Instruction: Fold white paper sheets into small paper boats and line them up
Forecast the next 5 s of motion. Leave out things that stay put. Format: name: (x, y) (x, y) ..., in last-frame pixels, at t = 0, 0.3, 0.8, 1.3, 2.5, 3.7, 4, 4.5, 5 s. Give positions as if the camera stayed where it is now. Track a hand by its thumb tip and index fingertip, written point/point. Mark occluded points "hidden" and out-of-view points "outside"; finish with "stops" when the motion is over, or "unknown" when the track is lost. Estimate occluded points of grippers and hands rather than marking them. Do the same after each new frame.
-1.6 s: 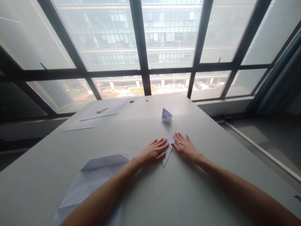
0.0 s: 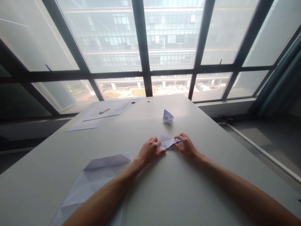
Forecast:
white paper folded into a boat: (167, 143) (169, 141) (168, 141) (167, 145) (168, 152) (168, 153) (169, 151) (171, 150) (171, 148)
left hand: (165, 151)/(161, 146) (164, 147)/(160, 147) (161, 141)/(163, 134) (158, 144)/(162, 145) (167, 156)/(170, 141) (165, 153)/(168, 148) (168, 161)/(168, 146) (167, 154)/(171, 155) (164, 154)/(167, 153)
right hand: (175, 144)/(174, 140) (176, 141)/(174, 136) (175, 139)/(173, 134) (174, 152)/(167, 146) (170, 154)/(167, 149) (171, 151)/(166, 145) (173, 147)/(170, 143) (173, 146)/(170, 142) (177, 146)/(173, 147)

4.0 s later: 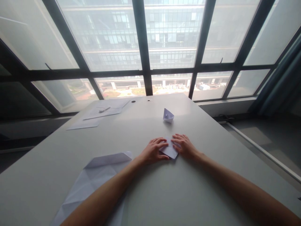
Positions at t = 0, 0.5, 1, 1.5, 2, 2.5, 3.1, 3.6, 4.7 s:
left hand: (169, 160)/(169, 145) (168, 153)/(171, 153) (164, 152)/(168, 151) (163, 147)/(168, 146) (162, 145)/(166, 146) (165, 151)/(170, 144) (167, 149)/(170, 147) (167, 150)/(170, 145) (164, 152)/(172, 149)
right hand: (174, 146)/(170, 141) (174, 145)/(170, 141) (177, 144)/(173, 146) (175, 149)/(174, 148) (176, 144)/(174, 144) (176, 145)/(168, 143) (173, 149)/(169, 146) (172, 149)/(169, 146) (174, 144)/(171, 142)

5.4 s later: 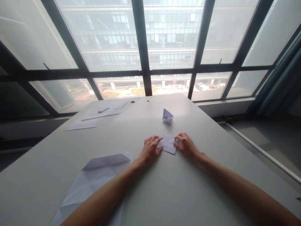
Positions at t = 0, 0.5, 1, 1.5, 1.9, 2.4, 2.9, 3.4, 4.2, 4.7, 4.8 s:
left hand: (162, 147)/(164, 139) (163, 146)/(162, 145) (162, 145)/(163, 146) (163, 144)/(162, 141) (162, 141)/(162, 136) (161, 142)/(163, 143) (165, 150)/(166, 150) (166, 151)/(171, 148) stops
right hand: (175, 143)/(174, 140) (175, 143)/(178, 140) (175, 144)/(177, 140) (174, 140)/(175, 134) (175, 139)/(173, 133) (177, 141)/(172, 141) (174, 147)/(172, 148) (172, 148)/(169, 149) (172, 148)/(167, 146) (172, 148)/(169, 146) (172, 149)/(171, 147)

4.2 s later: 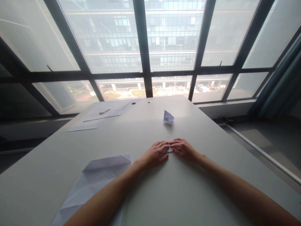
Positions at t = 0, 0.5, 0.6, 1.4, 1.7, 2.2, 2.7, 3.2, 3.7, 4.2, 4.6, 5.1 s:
left hand: (168, 156)/(172, 148) (167, 155)/(170, 148) (167, 154)/(170, 149) (169, 154)/(167, 149) (169, 153)/(167, 149) (167, 150)/(167, 143) (163, 144)/(165, 136) (163, 147)/(166, 145) (166, 151)/(171, 149) (167, 153)/(172, 150) (168, 155)/(171, 154) (167, 155)/(173, 151)
right hand: (173, 150)/(168, 148) (173, 150)/(170, 148) (173, 151)/(171, 149) (172, 151)/(171, 150) (171, 152)/(169, 150) (173, 150)/(168, 143) (175, 144)/(173, 136) (173, 153)/(169, 152) (172, 152)/(169, 143) (172, 149)/(169, 144) stops

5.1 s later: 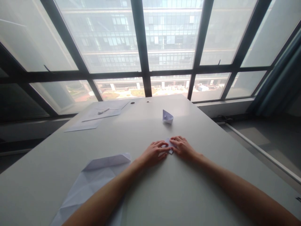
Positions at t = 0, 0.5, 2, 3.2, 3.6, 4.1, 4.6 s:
white paper folded into a boat: (169, 146) (169, 146) (169, 150) (166, 143) (165, 136) (163, 144) (167, 149)
left hand: (166, 154)/(172, 150) (166, 154)/(173, 149) (168, 146)/(166, 147) (158, 136)/(158, 139) (151, 133)/(151, 135) (154, 134)/(153, 138) (167, 145)/(163, 139)
right hand: (172, 148)/(168, 143) (172, 148)/(168, 143) (169, 148)/(169, 147) (175, 138)/(175, 139) (178, 134)/(179, 135) (170, 148)/(170, 148) (168, 148)/(173, 153)

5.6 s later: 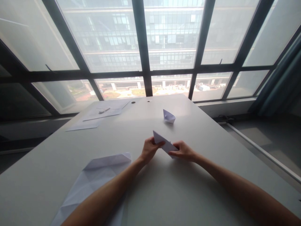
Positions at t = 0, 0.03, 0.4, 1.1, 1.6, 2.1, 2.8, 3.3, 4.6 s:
white paper folded into a boat: (166, 145) (166, 145) (166, 144) (165, 144) (171, 140) (168, 144) (169, 146) stops
right hand: (169, 153)/(174, 155) (169, 153)/(174, 155) (169, 153)/(171, 155) (169, 158)/(167, 150) (171, 143)/(170, 142) (168, 146)/(166, 140) (172, 142)/(175, 145) (175, 142)/(178, 143) (174, 144)/(171, 138)

